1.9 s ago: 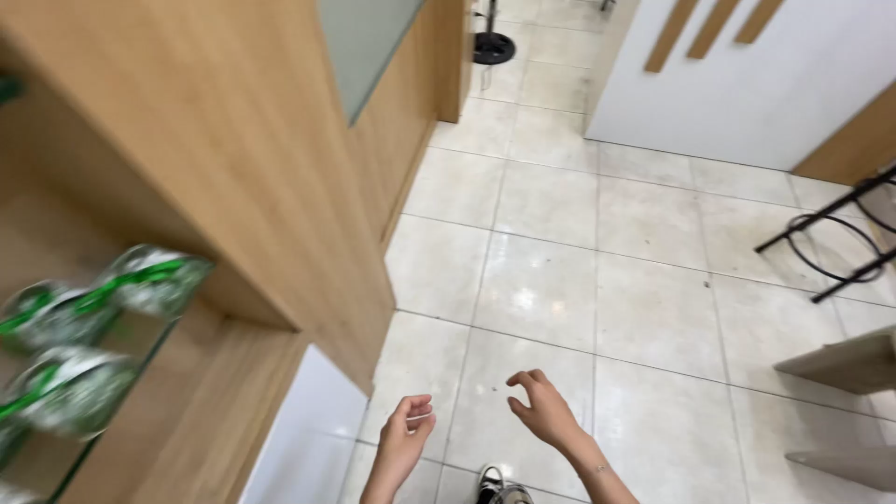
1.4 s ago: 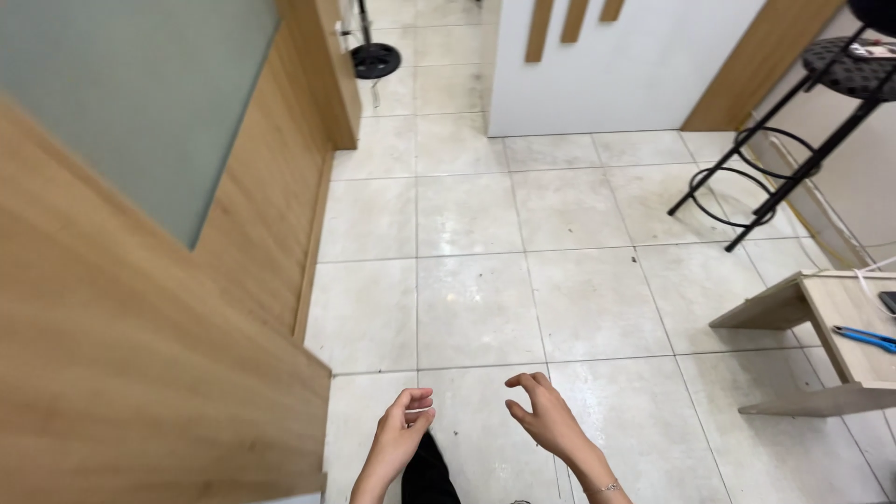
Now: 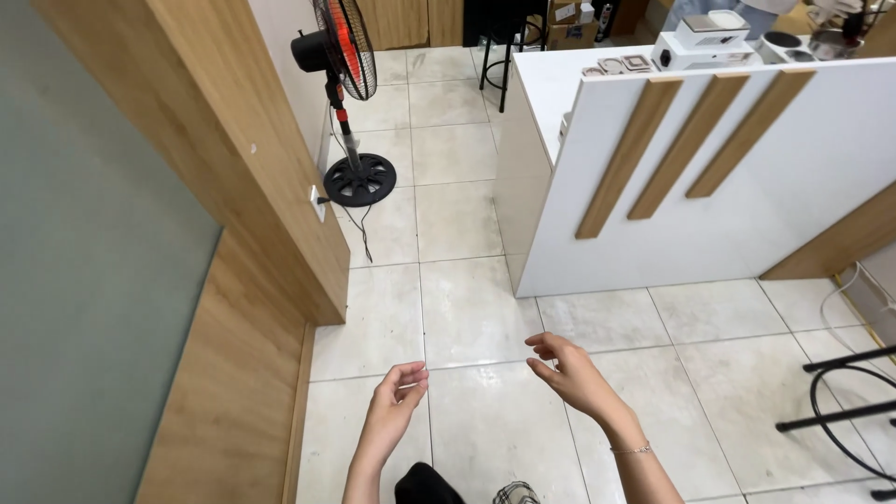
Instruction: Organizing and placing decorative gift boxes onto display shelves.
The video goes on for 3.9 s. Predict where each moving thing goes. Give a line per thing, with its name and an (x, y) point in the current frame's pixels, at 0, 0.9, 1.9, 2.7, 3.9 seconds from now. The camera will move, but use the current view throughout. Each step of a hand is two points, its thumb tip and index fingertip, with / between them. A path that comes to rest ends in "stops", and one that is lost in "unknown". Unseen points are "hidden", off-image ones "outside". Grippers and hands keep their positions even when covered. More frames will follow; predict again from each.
left hand: (424, 382)/(424, 367) (407, 91)/(408, 87) outside outside outside
right hand: (527, 360)/(528, 346) (460, 83)/(463, 84) outside outside outside

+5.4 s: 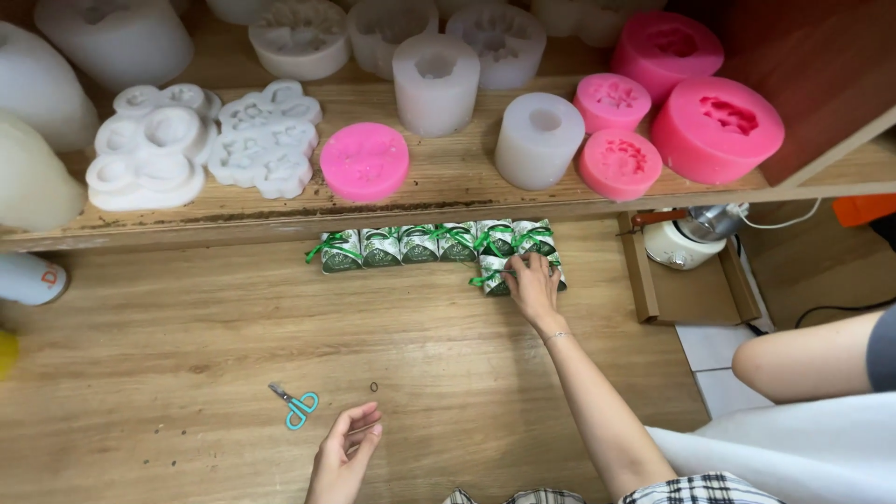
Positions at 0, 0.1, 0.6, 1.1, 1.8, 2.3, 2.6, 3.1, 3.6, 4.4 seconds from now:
small green and white gift box with ribbon: (497, 276) (494, 280) (407, 299) outside outside outside hidden hidden hidden hidden
left hand: (377, 431)/(373, 407) (382, 431)/(378, 407) (368, 470)/(355, 448) outside outside outside unknown
right hand: (504, 276)/(507, 269) (501, 275)/(504, 269) (415, 278)/(421, 275) outside outside unknown

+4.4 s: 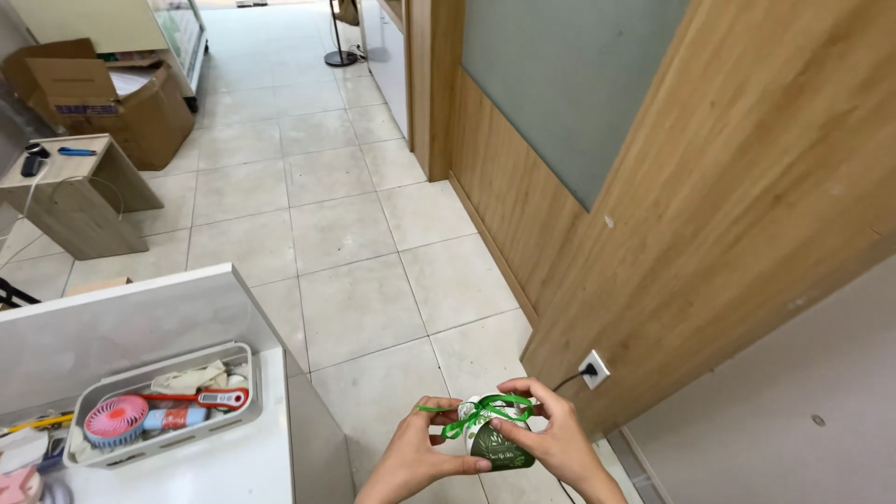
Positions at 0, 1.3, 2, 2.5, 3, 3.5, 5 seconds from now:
small green and white gift box with ribbon: (497, 434) (377, 92) (354, 35) (344, 10) outside outside hidden
left hand: (485, 464)/(458, 407) (370, 90)/(359, 85) (345, 31)/(341, 29) (338, 10)/(335, 10) outside outside (389, 1)/outside
right hand: (495, 420)/(500, 393) (371, 73)/(372, 74) (350, 25)/(351, 25) outside outside outside outside

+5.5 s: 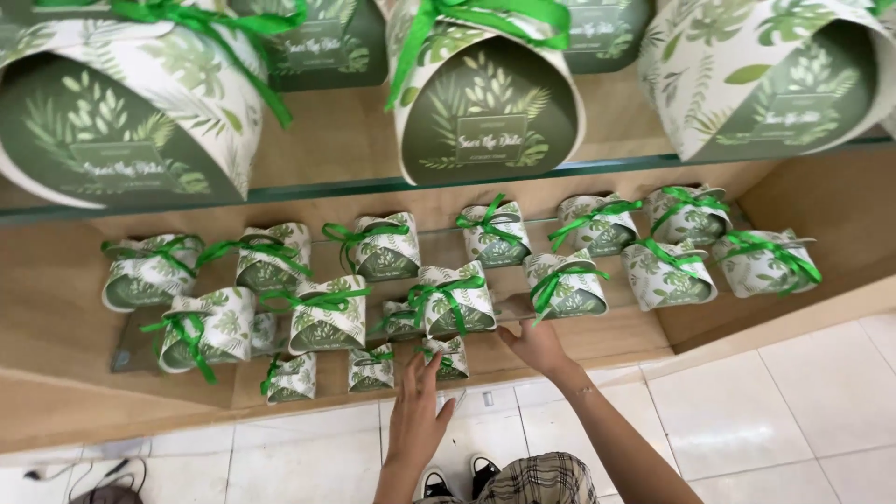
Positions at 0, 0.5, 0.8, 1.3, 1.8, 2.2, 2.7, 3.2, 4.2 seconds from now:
left hand: (454, 400)/(437, 353) (494, 472)/(493, 440) outside/(581, 498) outside outside outside outside outside outside
right hand: (500, 329)/(495, 306) (585, 499)/(579, 488) outside outside outside outside outside outside outside

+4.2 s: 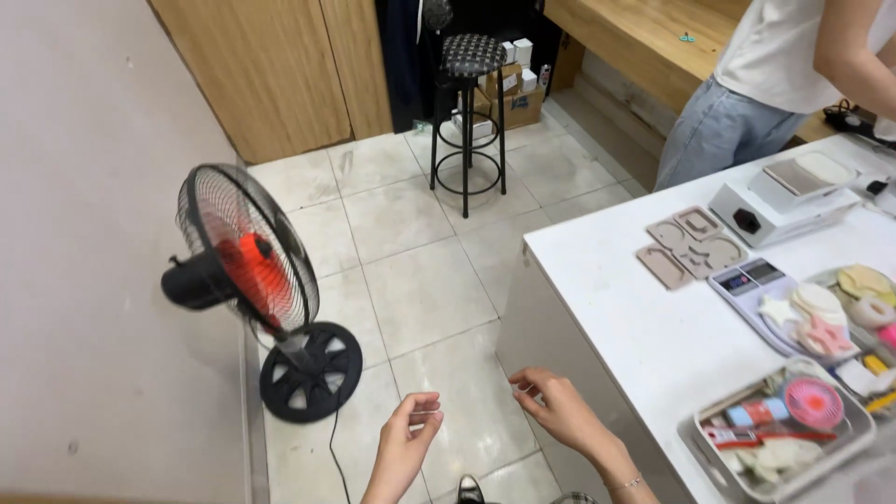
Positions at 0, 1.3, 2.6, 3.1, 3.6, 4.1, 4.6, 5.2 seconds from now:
small green and white gift box with ribbon: hidden hidden (842, 74) (842, 74) (842, 74) (842, 74) (838, 73) (823, 26)
left hand: (440, 415)/(437, 399) (501, 103)/(505, 103) (655, 29)/(659, 32) (713, 30)/(717, 34) (749, 23)/(752, 27) (723, 48)/(727, 50) (708, 60)/(711, 61) (721, 52)/(723, 53)
right hand: (515, 392)/(514, 387) (538, 108)/(542, 107) (676, 33)/(683, 35) (748, 31)/(753, 35) (797, 29)/(801, 35) (847, 43)/(858, 41) (846, 68)/(852, 66) (831, 19)/(835, 19)

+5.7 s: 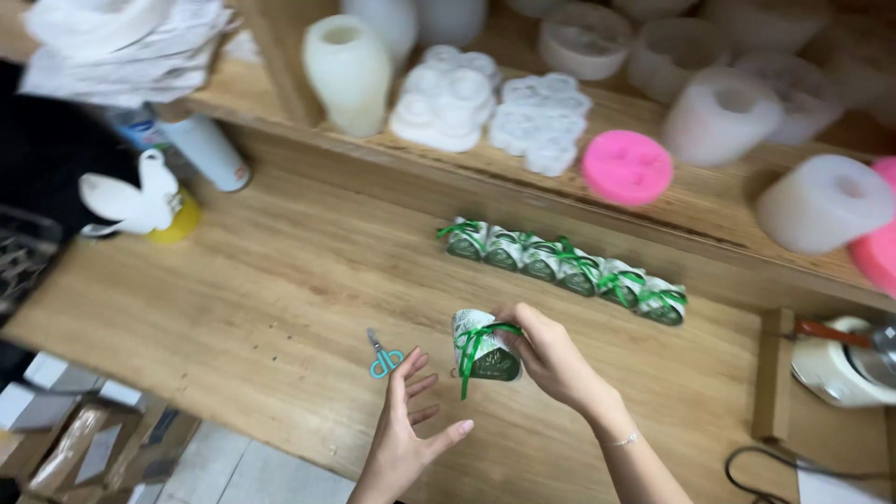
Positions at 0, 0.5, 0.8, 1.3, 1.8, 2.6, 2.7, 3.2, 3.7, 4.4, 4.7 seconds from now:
small green and white gift box with ribbon: (486, 346) (322, 499) outside outside outside hidden hidden hidden hidden hidden hidden
left hand: (469, 425)/(414, 350) outside/(277, 489) outside outside unknown
right hand: (502, 338)/(499, 324) (316, 495)/(303, 486) outside outside unknown

